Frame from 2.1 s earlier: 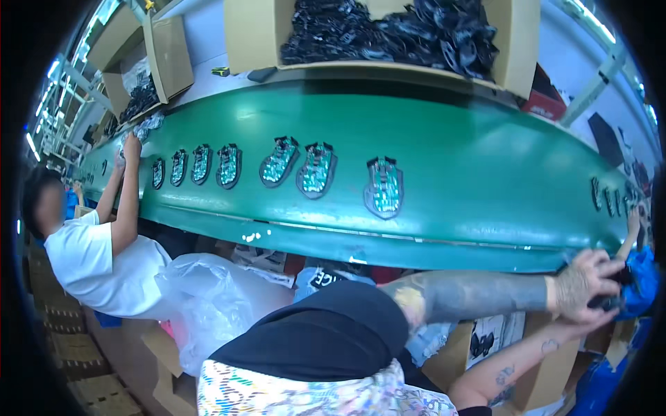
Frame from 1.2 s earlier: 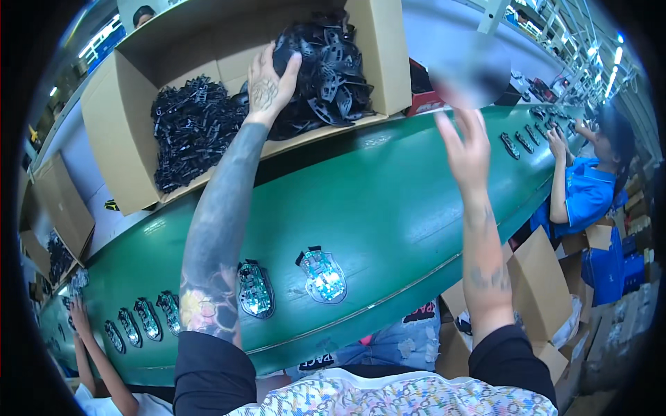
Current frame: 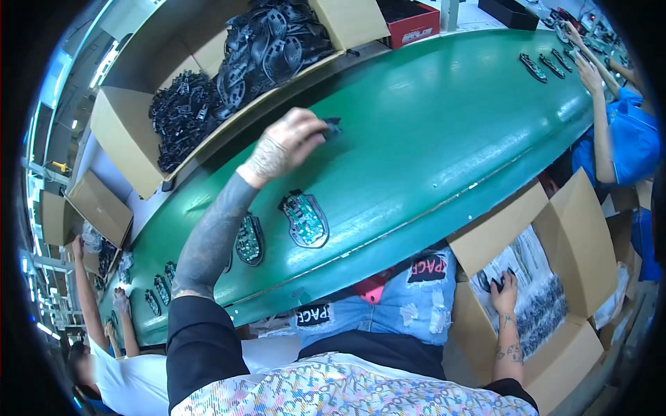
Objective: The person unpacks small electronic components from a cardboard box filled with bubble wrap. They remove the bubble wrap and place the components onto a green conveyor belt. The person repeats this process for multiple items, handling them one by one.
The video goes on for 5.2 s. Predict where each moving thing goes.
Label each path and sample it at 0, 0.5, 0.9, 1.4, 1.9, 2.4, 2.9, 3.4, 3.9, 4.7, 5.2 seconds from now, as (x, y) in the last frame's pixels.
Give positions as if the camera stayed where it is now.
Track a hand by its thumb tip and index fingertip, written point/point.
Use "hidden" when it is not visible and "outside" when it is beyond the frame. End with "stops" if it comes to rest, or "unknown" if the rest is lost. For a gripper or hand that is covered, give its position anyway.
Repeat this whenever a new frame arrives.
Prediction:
black plastic shell: (327, 128) (320, 122) (313, 122) (291, 80) hidden hidden hidden hidden hidden hidden hidden
small handful of black plastic shells: (494, 281) (491, 276) (483, 287) (508, 284) (512, 280) (207, 24) hidden hidden hidden hidden hidden
black plastic shell: hidden hidden hidden hidden hidden hidden hidden (481, 251) (472, 269) (249, 26) hidden
left hand: (312, 135)/(314, 120) (318, 143)/(314, 121) (315, 135)/(312, 121) (275, 90)/(277, 75) (278, 188)/(270, 163) (213, 273)/(201, 264) (256, 263)/(256, 257) (290, 279)/(298, 273) (301, 284)/(301, 276) (314, 286)/(306, 276) (318, 292)/(311, 281)
right hand: (493, 285)/(504, 272) (481, 287)/(497, 267) (479, 292)/(486, 285) (499, 288)/(504, 287) (496, 270)/(500, 264) (218, 36)/(205, 24) (549, 256)/(552, 252) (480, 271)/(487, 251) (474, 275)/(481, 271) (304, 83)/(309, 73) (491, 212)/(491, 204)

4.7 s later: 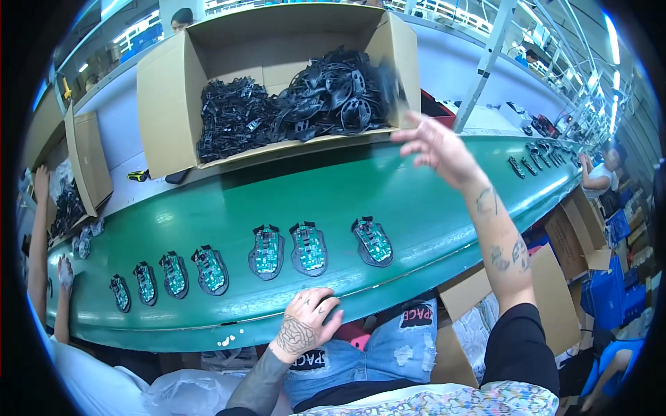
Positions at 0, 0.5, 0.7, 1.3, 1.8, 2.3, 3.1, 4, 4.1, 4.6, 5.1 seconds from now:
clear plastic wrap: (516, 348) (516, 348) (516, 348) (516, 348) (516, 348) (516, 348) (508, 347) (515, 314) (515, 307) (520, 314) (524, 304)
left hand: (337, 314)/(336, 301) (341, 320)/(341, 307) (337, 319)/(337, 306) (338, 326)/(352, 299) (349, 321)/(352, 293) (343, 319)/(346, 289) (339, 320)/(351, 289) (343, 318)/(355, 290) (341, 317)/(353, 295) (468, 362)/(471, 351) (486, 318)/(483, 355)
right hand: (413, 144)/(404, 138) (478, 266)/(477, 262) (469, 268)/(469, 265) (482, 357)/(494, 356) (496, 365)/(507, 365) (500, 338)/(512, 338) (516, 339)/(512, 346) (505, 306)/(502, 310) (507, 300)/(504, 305) (508, 306)/(508, 303) (512, 327)/(511, 327)

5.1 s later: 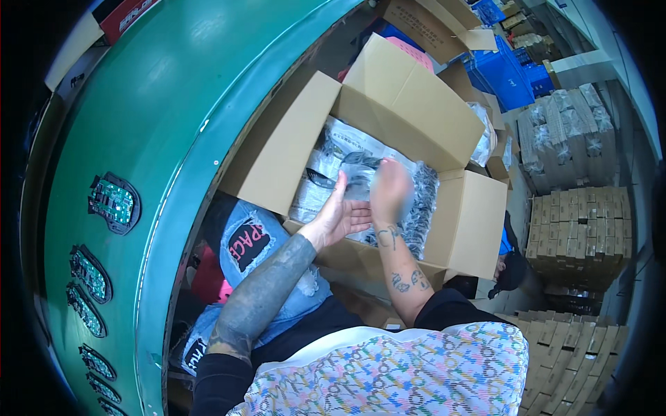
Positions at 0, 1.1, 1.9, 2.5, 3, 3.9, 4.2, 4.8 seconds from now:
clear plastic wrap: (359, 182) (330, 182) (337, 188) (349, 185) (347, 187) (337, 183) (343, 180) (354, 171)
left hand: (339, 170)/(371, 208) (333, 186)/(335, 191) (318, 169)/(338, 181) (326, 188)/(328, 189) (321, 190)/(325, 191) (324, 193)/(325, 194) (327, 192)/(328, 192) (350, 206)/(349, 207)
right hand: (388, 163)/(387, 161) (345, 125)/(346, 131) (345, 167)/(346, 165) (377, 152)/(380, 157) (338, 152)/(341, 151) (327, 140)/(328, 141) (343, 141)/(346, 141) (376, 112)/(377, 119)

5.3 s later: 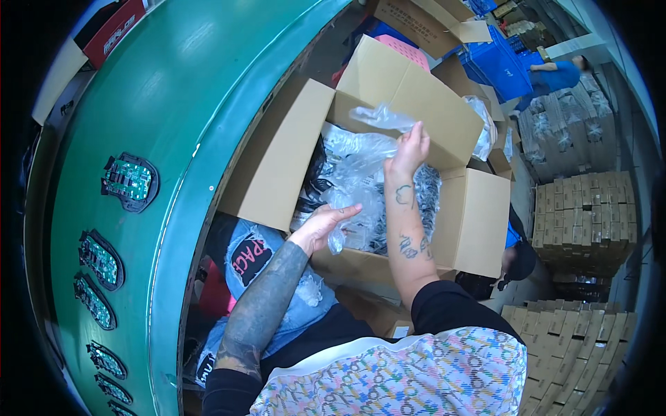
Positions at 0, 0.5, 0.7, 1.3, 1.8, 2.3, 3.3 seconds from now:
clear plastic wrap: (354, 182) (304, 189) (309, 185) (340, 199) (328, 209) (308, 207) (318, 208)
left hand: (358, 206)/(356, 210) (325, 187)/(328, 191) (323, 185)/(321, 184) (340, 207)/(339, 198) (329, 195)/(334, 196) (305, 182)/(323, 187) (312, 190)/(327, 196)
right hand: (422, 122)/(413, 126) (329, 206)/(320, 205) (347, 179)/(350, 178) (374, 152)/(372, 160) (323, 229)/(327, 218) (326, 178)/(325, 173) (388, 166)/(393, 175)

